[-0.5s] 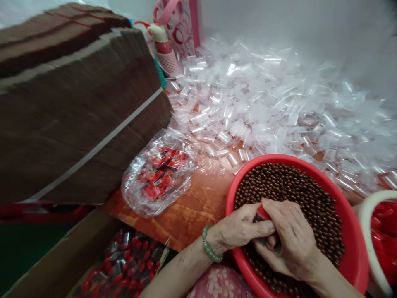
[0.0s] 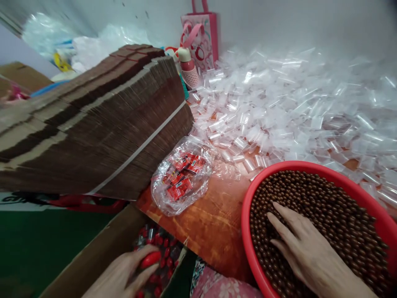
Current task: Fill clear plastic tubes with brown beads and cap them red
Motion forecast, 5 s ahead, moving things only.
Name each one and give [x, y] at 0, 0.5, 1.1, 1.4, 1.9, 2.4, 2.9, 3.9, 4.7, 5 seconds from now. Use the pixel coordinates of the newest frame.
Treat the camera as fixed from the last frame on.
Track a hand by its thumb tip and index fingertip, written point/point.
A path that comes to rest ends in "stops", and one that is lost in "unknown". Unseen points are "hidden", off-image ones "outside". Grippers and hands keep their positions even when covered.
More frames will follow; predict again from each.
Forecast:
clear plastic tube: hidden hidden [234, 174] [278, 207] [286, 218] [305, 226] [323, 234] [306, 228] [299, 213] [295, 210]
right hand: [280, 237]/[269, 217] [287, 222]/[281, 209] [280, 228]/[273, 222] [287, 231]/[280, 220] [290, 227]/[285, 215] [316, 213]/[309, 205] [326, 212]/[316, 204] [316, 218]/[308, 219] [322, 224]/[309, 209] [395, 251]/[385, 233]

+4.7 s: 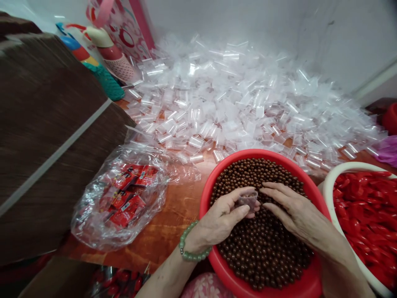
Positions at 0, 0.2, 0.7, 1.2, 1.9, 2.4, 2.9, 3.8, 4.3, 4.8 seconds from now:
clear plastic tube: [247, 202] [244, 200] [241, 198] [241, 198] [242, 202] [242, 203] [242, 204] [234, 205] [236, 205] [237, 205]
red plastic cap: hidden hidden hidden [360, 221] [264, 237] [288, 207] [272, 204] [257, 210] [257, 211] [264, 216]
left hand: [253, 208]/[256, 190] [254, 215]/[253, 188] [252, 216]/[251, 187] [252, 216]/[251, 187] [251, 214]/[254, 193] [253, 215]/[256, 197] [254, 217]/[258, 202] [258, 212]/[256, 203] unknown
right hand: [268, 204]/[259, 194] [314, 206]/[308, 195] unknown

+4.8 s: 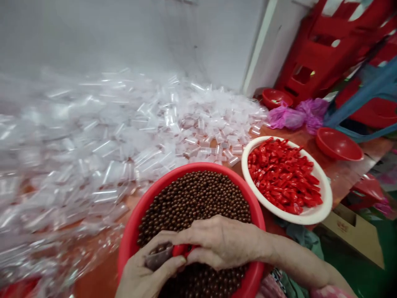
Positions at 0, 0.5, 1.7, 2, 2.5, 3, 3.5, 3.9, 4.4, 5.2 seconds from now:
clear plastic tube: [154, 257] [157, 255] [156, 275] [161, 273] [157, 269] [155, 266] [155, 264] [158, 267] outside hidden
red plastic cap: [182, 249] [181, 244] [151, 263] [156, 264] [156, 256] [155, 251] [154, 251] [155, 255] outside hidden
right hand: [187, 260]/[160, 246] [186, 251]/[185, 254] [164, 267]/[140, 274] [171, 265]/[148, 275] [169, 288]/[149, 257] [173, 271]/[141, 248] [175, 267]/[144, 243] [172, 276]/[137, 257] [178, 269]/[150, 255] [192, 238]/[184, 229]

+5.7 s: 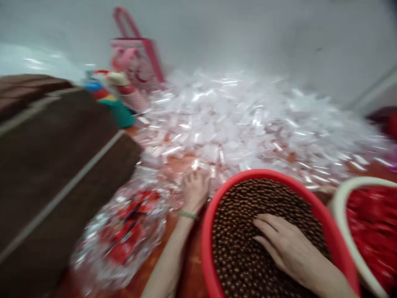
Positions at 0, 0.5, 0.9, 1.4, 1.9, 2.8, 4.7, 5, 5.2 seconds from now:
clear plastic tube: hidden [192, 185] [264, 271] [273, 237] [244, 241] [259, 248] [250, 243] [245, 238] [249, 240]
left hand: [208, 178]/[203, 172] [201, 184]/[198, 178] outside/[257, 210] [245, 248]/[237, 208] [237, 240]/[235, 209] [265, 265]/[264, 224] [255, 251]/[258, 236] [255, 246]/[257, 234] [257, 250]/[258, 234]
right hand: [262, 236]/[253, 224] [281, 237]/[273, 226] [273, 286]/[250, 269] [283, 244]/[267, 237] [256, 267]/[245, 257] [264, 265]/[244, 237] unknown

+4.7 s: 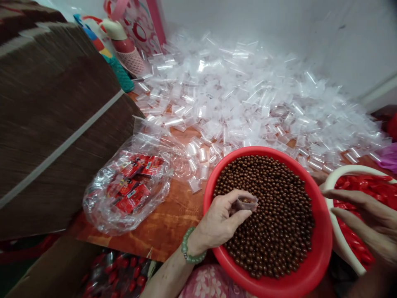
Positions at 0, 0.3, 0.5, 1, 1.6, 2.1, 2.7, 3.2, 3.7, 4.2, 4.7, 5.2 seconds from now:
clear plastic tube: [246, 204] [242, 200] [245, 203] [247, 209] [240, 209] [235, 209] [234, 208] [236, 212] [239, 216] [243, 219] [237, 209] [235, 210]
red plastic cap: hidden hidden hidden hidden [268, 213] [256, 212] [251, 207] [243, 203] [243, 208] [245, 210] [238, 201] [235, 202]
left hand: [250, 210]/[254, 200] [250, 207]/[253, 198] [252, 210]/[253, 200] [251, 215]/[255, 207] [258, 219]/[253, 208] [258, 216]/[256, 212] [257, 218]/[251, 209] [256, 221]/[245, 225] [259, 229]/[259, 230] [261, 232]/[263, 231] [262, 218]/[251, 229] [263, 218]/[262, 226]

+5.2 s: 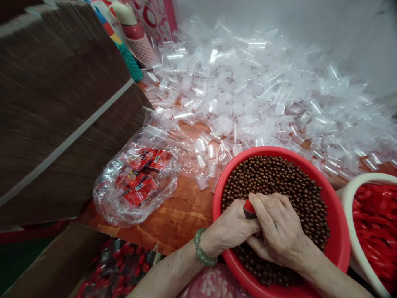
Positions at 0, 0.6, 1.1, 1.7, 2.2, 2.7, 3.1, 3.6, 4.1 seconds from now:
clear plastic tube: [249, 214] [259, 218] [265, 210] [266, 209] [267, 212] [160, 270] hidden hidden hidden
red plastic cap: [249, 205] [258, 198] [266, 198] [265, 191] [266, 194] [162, 257] hidden hidden hidden
clear plastic tube: [202, 181] [202, 181] [202, 181] [202, 181] [202, 181] [202, 181] [202, 181] [195, 187] [240, 214]
left hand: [282, 227]/[278, 233] [266, 215]/[275, 228] [279, 207]/[285, 220] [272, 197]/[281, 211] [267, 195]/[277, 221] [149, 277]/[166, 264] [188, 205]/[185, 198] [198, 188]/[197, 182] [244, 220]/[248, 213]
right hand: [251, 226]/[246, 197] [252, 225]/[255, 192] [260, 225]/[269, 189] [255, 217]/[265, 181] [255, 219]/[269, 184] [254, 227]/[249, 200] [253, 211]/[250, 197] [241, 216]/[246, 218] [268, 195]/[262, 203]

